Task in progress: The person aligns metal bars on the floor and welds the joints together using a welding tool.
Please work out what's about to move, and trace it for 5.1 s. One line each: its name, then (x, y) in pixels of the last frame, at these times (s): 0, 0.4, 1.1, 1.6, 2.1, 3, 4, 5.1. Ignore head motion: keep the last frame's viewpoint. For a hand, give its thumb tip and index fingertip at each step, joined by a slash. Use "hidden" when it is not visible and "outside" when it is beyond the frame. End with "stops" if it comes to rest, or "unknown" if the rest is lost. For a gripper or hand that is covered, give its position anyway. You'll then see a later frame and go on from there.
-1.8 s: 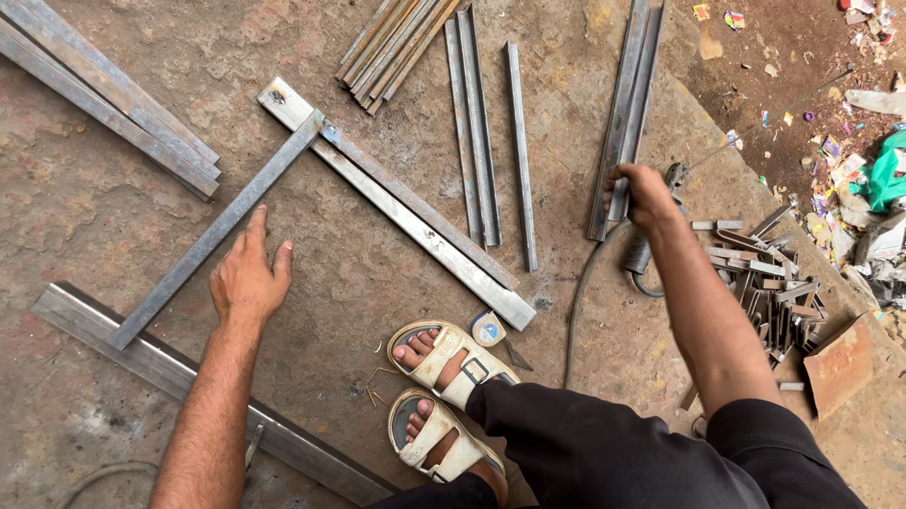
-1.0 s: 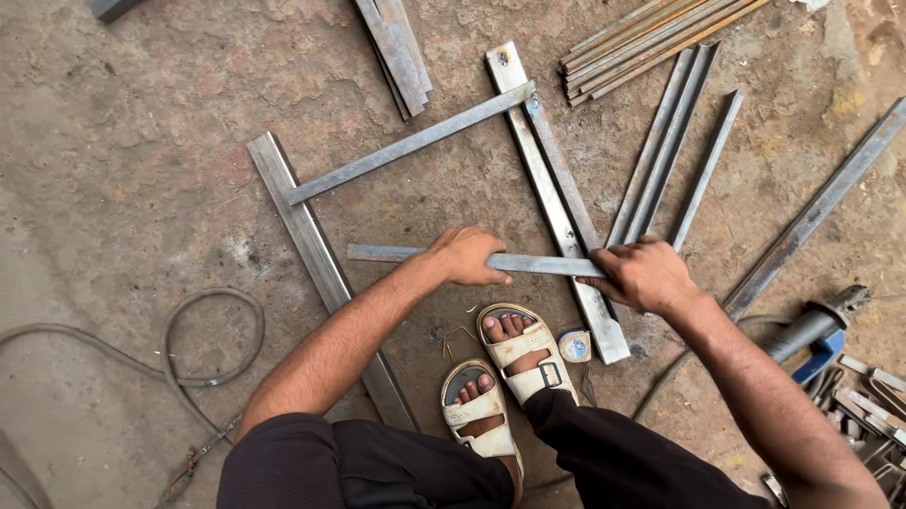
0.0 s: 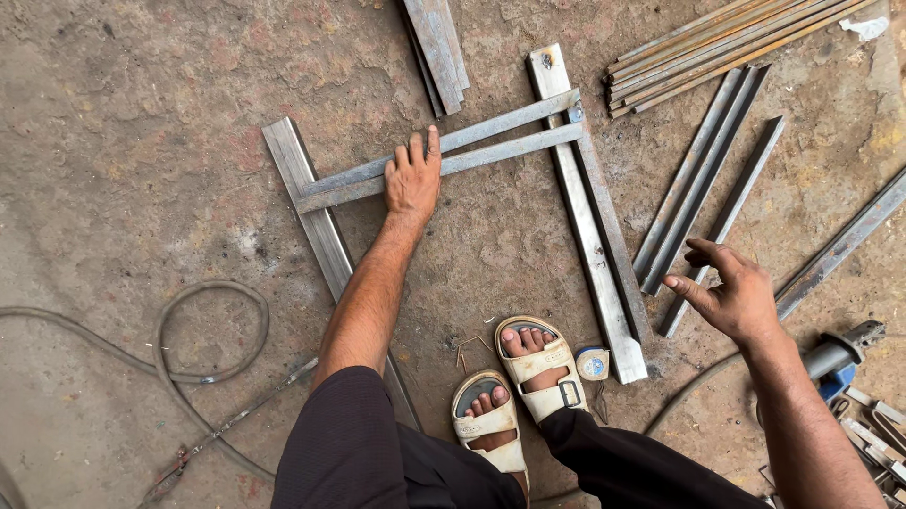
long steel angle bar: (442, 167) (436, 168) (437, 166) (450, 154) (446, 155) (438, 157) (454, 138) (454, 138)
short steel angle bar: (725, 223) (725, 223) (725, 223) (725, 223) (725, 223) (725, 223) (736, 219) (618, 214)
left hand: (423, 167)/(430, 127) (417, 171)/(430, 128) (420, 174)/(431, 125) (429, 163)/(445, 114) (433, 158)/(443, 112) (438, 171)/(435, 113) (659, 209)/(643, 168) (636, 197)/(587, 167)
right hand: (666, 286)/(689, 242) (670, 287)/(694, 242) (669, 294)/(691, 249) (676, 291)/(704, 248) (657, 292)/(682, 251) (677, 279)/(710, 260) (699, 260)/(710, 272) (632, 287)/(654, 287)

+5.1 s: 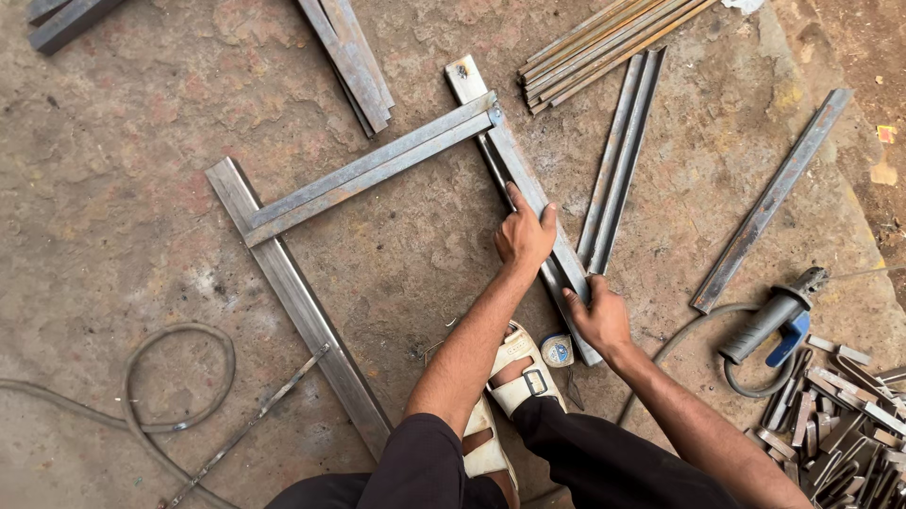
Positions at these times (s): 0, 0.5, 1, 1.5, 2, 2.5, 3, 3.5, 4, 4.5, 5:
welding electrode holder with blue lever: (772, 318) (772, 318) (772, 318) (772, 318) (772, 318) (772, 318) (772, 318) (772, 318) (772, 318) (783, 303) (711, 239)
right hand: (567, 292)/(589, 288) (556, 291)/(581, 285) (553, 289)/(577, 296) (553, 299)/(588, 301) (575, 347)/(606, 348) (579, 338)/(606, 346) (581, 335)/(607, 343) (583, 335)/(606, 343) (629, 326)/(652, 316) (733, 310)/(777, 318) (702, 286)/(714, 261)

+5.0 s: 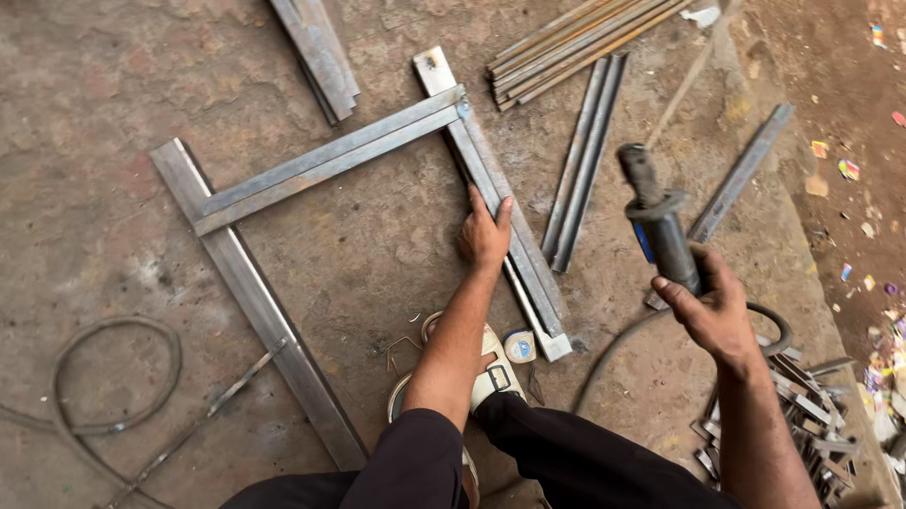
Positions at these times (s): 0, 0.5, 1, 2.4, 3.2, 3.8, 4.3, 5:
welding electrode holder with blue lever: (665, 240) (564, 263) (553, 254) (550, 259) (568, 252) (645, 257) (614, 264) (615, 266)
right hand: (657, 285)/(667, 261) (570, 311)/(585, 269) (567, 286)/(579, 265) (569, 298)/(578, 274) (579, 291)/(591, 267) (650, 285)/(679, 264) (599, 295)/(630, 269) (594, 281)/(627, 281)

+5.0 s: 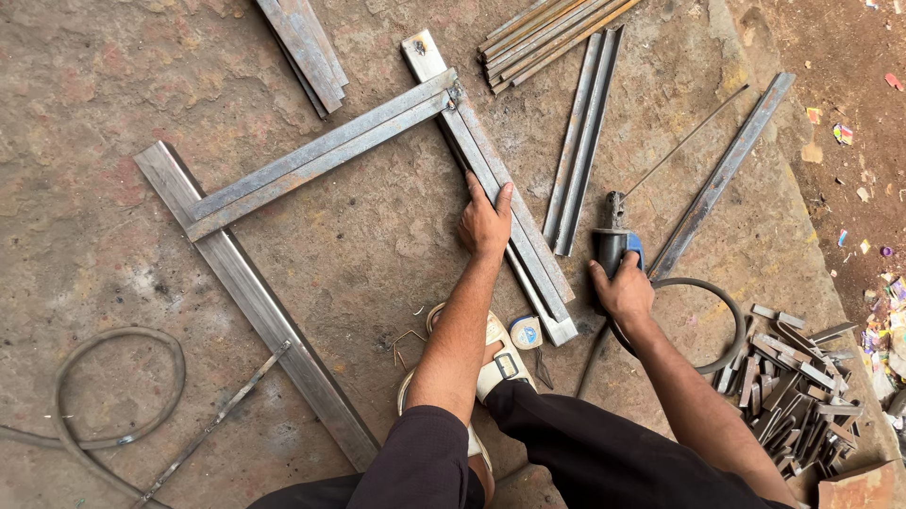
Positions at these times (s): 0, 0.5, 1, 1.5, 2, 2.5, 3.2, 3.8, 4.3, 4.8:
long steel angle bar: (319, 165) (319, 165) (319, 165) (319, 165) (314, 163) (306, 166) (89, 110) outside stops
short steel angle bar: (504, 215) (503, 211) (500, 211) (497, 206) (504, 214) (494, 203) (368, 136) outside stops
welding electrode holder with blue lever: (613, 247) (719, 281) (696, 288) stops
left hand: (509, 186)/(465, 175) (507, 184)/(463, 174) (507, 185)/(462, 172) (505, 183)/(459, 171) (505, 177)/(457, 171) (497, 192)/(452, 156) (403, 403)/(338, 297) (290, 402)/(231, 334) (320, 491)/(297, 377) (191, 466)/(160, 382)
right hand: (592, 263)/(626, 262) (691, 285)/(723, 295) (573, 303)/(586, 304) (547, 315)/(567, 307) (558, 321)/(575, 320) (520, 285)/(532, 283) (421, 235)/(435, 234) (296, 35)/(322, 2) (586, 146)/(610, 137) (557, 183)/(566, 196)

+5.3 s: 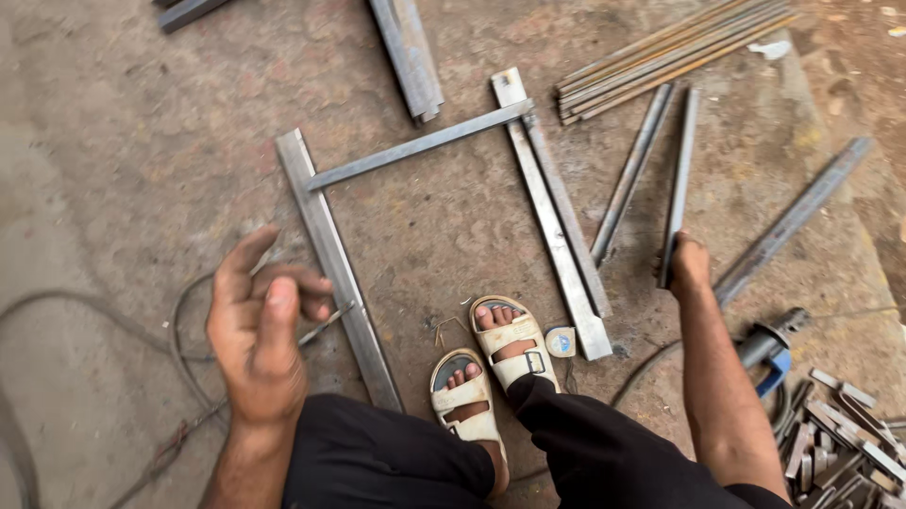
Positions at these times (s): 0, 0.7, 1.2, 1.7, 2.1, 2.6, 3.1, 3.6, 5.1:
short steel angle bar: (679, 187) (590, 236) (599, 242) (674, 235) stops
long steel angle bar: (793, 221) (793, 221) (793, 221) (793, 221) (852, 230) (838, 175) (560, 224) (457, 157) (448, 153)
left hand: (289, 279)/(277, 232) (601, 203)/(565, 192) (617, 235)/(592, 235) (540, 189)/(536, 168) (467, 228)/(461, 200) (517, 196)/(523, 151) (520, 228)/(540, 200) (437, 177)/(440, 128) (430, 175)/(432, 121)
right hand: (684, 228)/(668, 240) (616, 296)/(613, 310) (613, 326)/(617, 329) (758, 266)/(805, 287) (782, 285)/(796, 305) (784, 286)/(803, 290) (630, 271)/(634, 256) (616, 254)/(641, 219) (619, 259)/(645, 222)

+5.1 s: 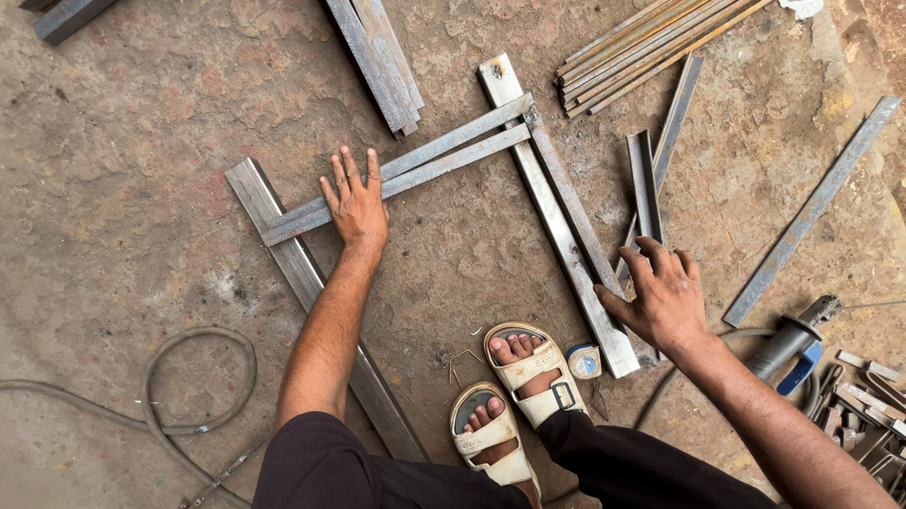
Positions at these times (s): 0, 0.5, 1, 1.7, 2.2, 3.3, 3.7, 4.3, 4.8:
short steel angle bar: (648, 226) (648, 226) (648, 226) (648, 226) (648, 226) (605, 267) (564, 231) (571, 234) (572, 233)
left hand: (381, 206)/(370, 150) (383, 207)/(370, 153) (387, 203)/(367, 150) (381, 201)/(367, 148) (373, 202)/(363, 151) (618, 225)/(616, 230) (582, 203)/(559, 222) (579, 208)/(553, 234) (581, 207)/(555, 234)
right hand: (602, 295)/(625, 250) (600, 294)/(624, 250) (601, 297)/(625, 251) (603, 296)/(631, 246) (609, 295)/(638, 251) (627, 298)/(619, 306) (599, 338)/(624, 317) (607, 333)/(626, 309) (606, 331)/(626, 306)

